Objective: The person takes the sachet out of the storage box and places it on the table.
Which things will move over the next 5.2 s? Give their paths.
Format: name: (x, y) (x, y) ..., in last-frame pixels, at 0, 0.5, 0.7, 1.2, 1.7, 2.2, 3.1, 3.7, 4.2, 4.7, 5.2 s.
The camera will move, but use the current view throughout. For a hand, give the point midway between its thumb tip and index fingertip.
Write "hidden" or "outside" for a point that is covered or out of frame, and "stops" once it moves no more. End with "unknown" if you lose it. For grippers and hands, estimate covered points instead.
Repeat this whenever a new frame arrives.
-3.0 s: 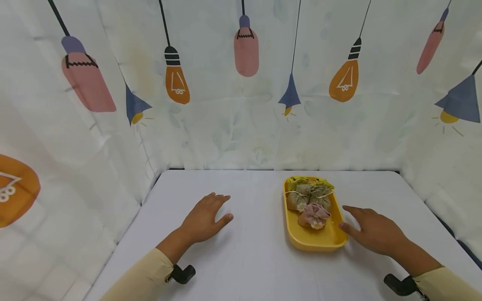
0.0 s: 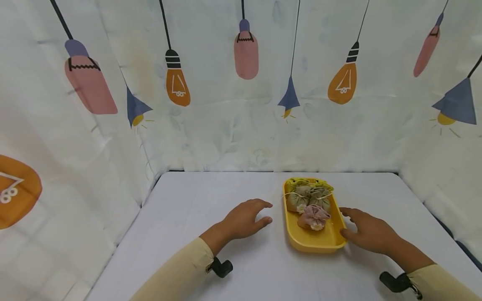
pink fabric sachet with white flower: (314, 218) (314, 218) (314, 218) (314, 218) (314, 218) (314, 218) (314, 218) (314, 218) (307, 220) (305, 216) (302, 208)
left hand: (266, 216) (273, 216) (276, 216) (283, 216) (289, 218) (292, 217) (302, 214) (302, 215) (297, 213) (296, 209) (289, 199)

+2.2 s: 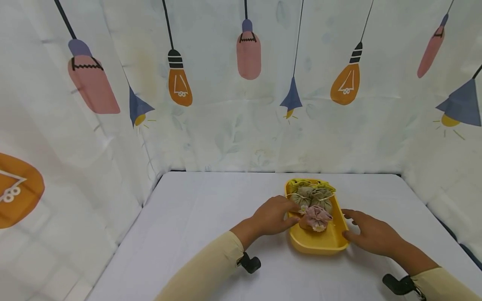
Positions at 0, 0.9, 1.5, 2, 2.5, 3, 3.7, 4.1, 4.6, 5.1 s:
pink fabric sachet with white flower: (316, 219) (316, 219) (316, 220) (309, 221) (307, 218) (304, 210) (282, 203) (263, 202) (248, 200) (235, 200)
left hand: (294, 218) (303, 215) (304, 216) (299, 214) (298, 210) (291, 200) (271, 191) (256, 190) (238, 189) (223, 188)

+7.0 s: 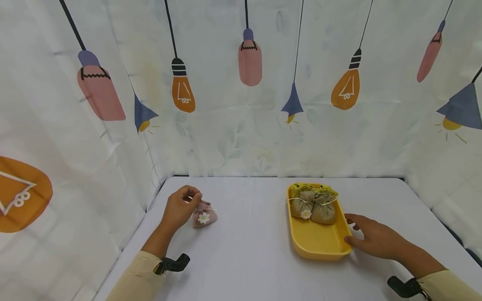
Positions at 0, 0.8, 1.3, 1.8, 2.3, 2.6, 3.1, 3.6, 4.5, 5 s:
left hand: (192, 197) (211, 194) (224, 195) (238, 196) (249, 198) (255, 199) (265, 200) (274, 201) (282, 203) (287, 201)

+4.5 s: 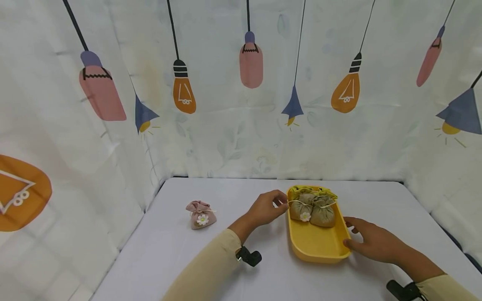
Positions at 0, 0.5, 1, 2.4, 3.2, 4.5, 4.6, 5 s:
beige burlap sachet with white flower: (302, 207) (302, 207) (302, 207) (302, 208) (299, 201) (257, 202) (255, 202) (246, 203)
left hand: (282, 205) (287, 203) (291, 203) (293, 200) (289, 190) (249, 190) (246, 191) (237, 193)

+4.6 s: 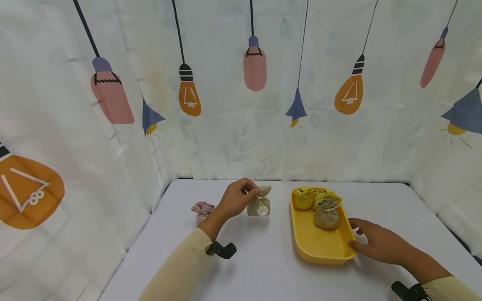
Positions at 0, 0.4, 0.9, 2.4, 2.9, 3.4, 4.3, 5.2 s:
beige burlap sachet with white flower: (259, 202) (251, 203) (243, 204) (241, 210) stops
left hand: (251, 192) (241, 193) (233, 193) (250, 193) (268, 198) (280, 204) (298, 208) (310, 210)

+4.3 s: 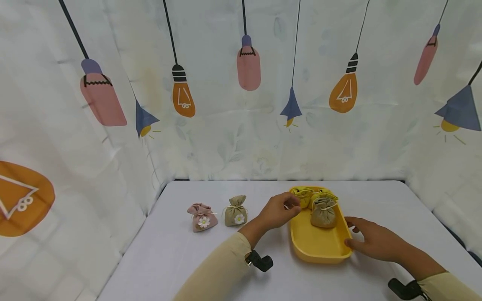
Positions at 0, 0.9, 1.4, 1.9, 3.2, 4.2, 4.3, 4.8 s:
beige burlap sachet with string tie: (323, 213) (323, 213) (323, 213) (324, 213) (305, 212) (294, 201) (292, 202) (278, 200)
left hand: (295, 208) (306, 209) (309, 207) (311, 208) (297, 201) (285, 188) (282, 188) (268, 188)

